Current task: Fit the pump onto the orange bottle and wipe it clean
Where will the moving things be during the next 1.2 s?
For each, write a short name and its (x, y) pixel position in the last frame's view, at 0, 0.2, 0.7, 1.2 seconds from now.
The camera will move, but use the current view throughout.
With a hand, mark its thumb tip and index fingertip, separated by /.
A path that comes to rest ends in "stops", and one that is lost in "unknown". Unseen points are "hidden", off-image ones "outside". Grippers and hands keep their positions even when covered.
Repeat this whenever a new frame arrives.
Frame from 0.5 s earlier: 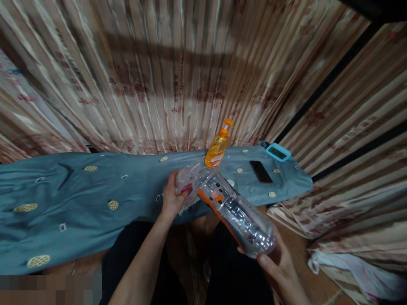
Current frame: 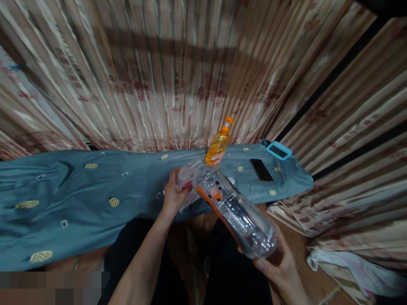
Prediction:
right hand: (255, 257)/(261, 218) (252, 262)/(260, 220) (249, 262)/(263, 218) (249, 268)/(260, 224)

